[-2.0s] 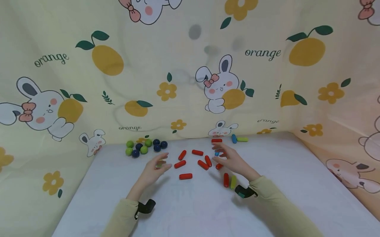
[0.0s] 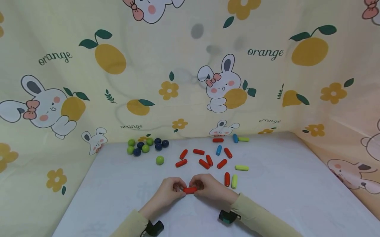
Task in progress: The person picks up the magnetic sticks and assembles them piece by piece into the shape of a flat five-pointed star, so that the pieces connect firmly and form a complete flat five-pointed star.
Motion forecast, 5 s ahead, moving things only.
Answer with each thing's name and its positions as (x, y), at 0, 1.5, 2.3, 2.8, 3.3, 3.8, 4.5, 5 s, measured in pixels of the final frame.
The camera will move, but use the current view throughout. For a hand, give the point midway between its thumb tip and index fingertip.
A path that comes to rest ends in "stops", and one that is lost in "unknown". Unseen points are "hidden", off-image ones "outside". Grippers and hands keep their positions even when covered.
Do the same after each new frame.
green magnetic ball: (160, 160) (162, 163) (175, 186) (178, 191) (178, 192) (179, 191) (178, 189) (178, 188)
left hand: (190, 190) (168, 164) (182, 185) (185, 189) (184, 189) (183, 185) stops
right hand: (194, 189) (194, 191) (194, 190) (194, 190) (195, 189) (195, 190) (196, 188) (205, 164)

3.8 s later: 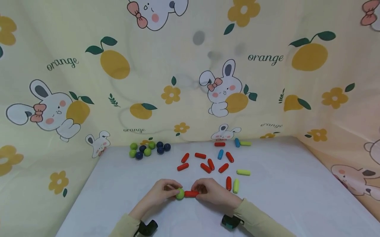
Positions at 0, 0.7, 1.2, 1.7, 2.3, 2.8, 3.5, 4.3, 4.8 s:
red magnetic stick: (205, 168) (205, 168) (206, 165) (207, 164) (203, 171) (199, 176) (190, 184) stops
right hand: (196, 193) (198, 191) (207, 168) (209, 165) (206, 171) (202, 176) (192, 184) (192, 181) (196, 191)

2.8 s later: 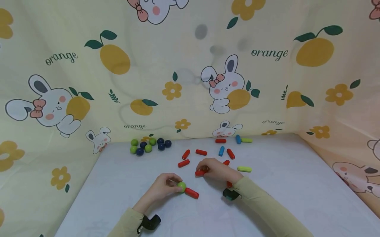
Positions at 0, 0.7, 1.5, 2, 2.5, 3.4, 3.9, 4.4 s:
red magnetic stick: (192, 193) (192, 193) (194, 192) (194, 190) (197, 188) (199, 186) (200, 183) (199, 182)
green magnetic ball: (182, 187) (182, 187) (183, 189) (184, 191) (189, 195) (195, 196) (198, 193) (199, 194)
red magnetic stick: (200, 173) (191, 181) (190, 181) (189, 182) (188, 183) (188, 187) (188, 189) (189, 192)
right hand: (203, 173) (193, 181) (193, 178) (197, 188) (201, 184) (201, 182) (201, 179) (202, 176)

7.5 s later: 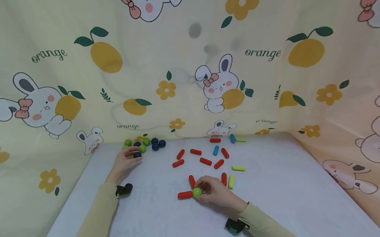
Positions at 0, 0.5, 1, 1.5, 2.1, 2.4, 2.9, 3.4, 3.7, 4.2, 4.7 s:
dark blue magnetic ball: (137, 155) (144, 160) (166, 169) (178, 175) (183, 174) (185, 172) stops
green magnetic ball: (125, 149) (125, 149) (125, 149) (125, 149) (125, 149) (125, 149) (125, 149) (125, 149) (125, 149) (125, 149) (132, 158)
left hand: (144, 153) (150, 158) (172, 167) (182, 171) (186, 168) (183, 163) (175, 160) (137, 143) (122, 141) (125, 144) (140, 156)

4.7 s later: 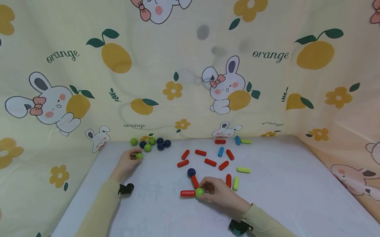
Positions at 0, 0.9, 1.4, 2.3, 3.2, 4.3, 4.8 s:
red magnetic stick: (195, 182) (195, 182) (196, 182) (197, 183) (194, 185) (192, 198) (192, 199)
green magnetic ball: (200, 193) (200, 193) (200, 193) (198, 196) (190, 197) (180, 203) (180, 203)
red magnetic stick: (188, 194) (188, 193) (188, 193) (187, 191) (181, 188) stops
dark blue magnetic ball: (191, 172) (192, 172) (192, 173) (196, 173) (199, 174) (203, 194) (203, 194)
green magnetic ball: (139, 156) (171, 185) (174, 191) (176, 187) (174, 180) (182, 178) (182, 178)
left hand: (145, 155) (177, 184) (180, 190) (182, 186) (179, 179) (186, 178) (185, 177)
right hand: (202, 192) (202, 192) (202, 192) (203, 178) (200, 175) (228, 181) (222, 180)

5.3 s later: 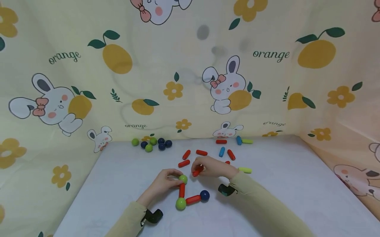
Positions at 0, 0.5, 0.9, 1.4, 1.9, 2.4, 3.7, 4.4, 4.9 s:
red magnetic stick: (193, 199) (193, 200) (194, 200) (194, 200) (194, 201) (207, 191) hidden (205, 178) (205, 177)
green magnetic ball: (181, 203) (181, 204) (182, 204) (182, 205) (182, 205) (202, 204) (211, 194) hidden hidden
red magnetic stick: (182, 190) (182, 191) (182, 191) (183, 192) (182, 192) (192, 196) (200, 194) (193, 193) (193, 193)
dark blue magnetic ball: (205, 196) (205, 196) (206, 196) (206, 196) (205, 197) (210, 181) hidden (201, 171) (201, 171)
green magnetic ball: (183, 179) (183, 179) (184, 179) (183, 180) (184, 181) (183, 189) (187, 195) stops
red magnetic stick: (197, 172) (191, 171) (190, 171) (189, 172) (191, 172) (181, 177) (178, 189) (176, 191) (175, 191)
left hand: (187, 178) (187, 178) (187, 178) (187, 178) (191, 174) (188, 175) (179, 185) (177, 186) (173, 180)
right hand: (199, 173) (191, 173) (190, 173) (201, 178) (206, 195) (212, 181) (191, 182) (186, 193) (186, 193)

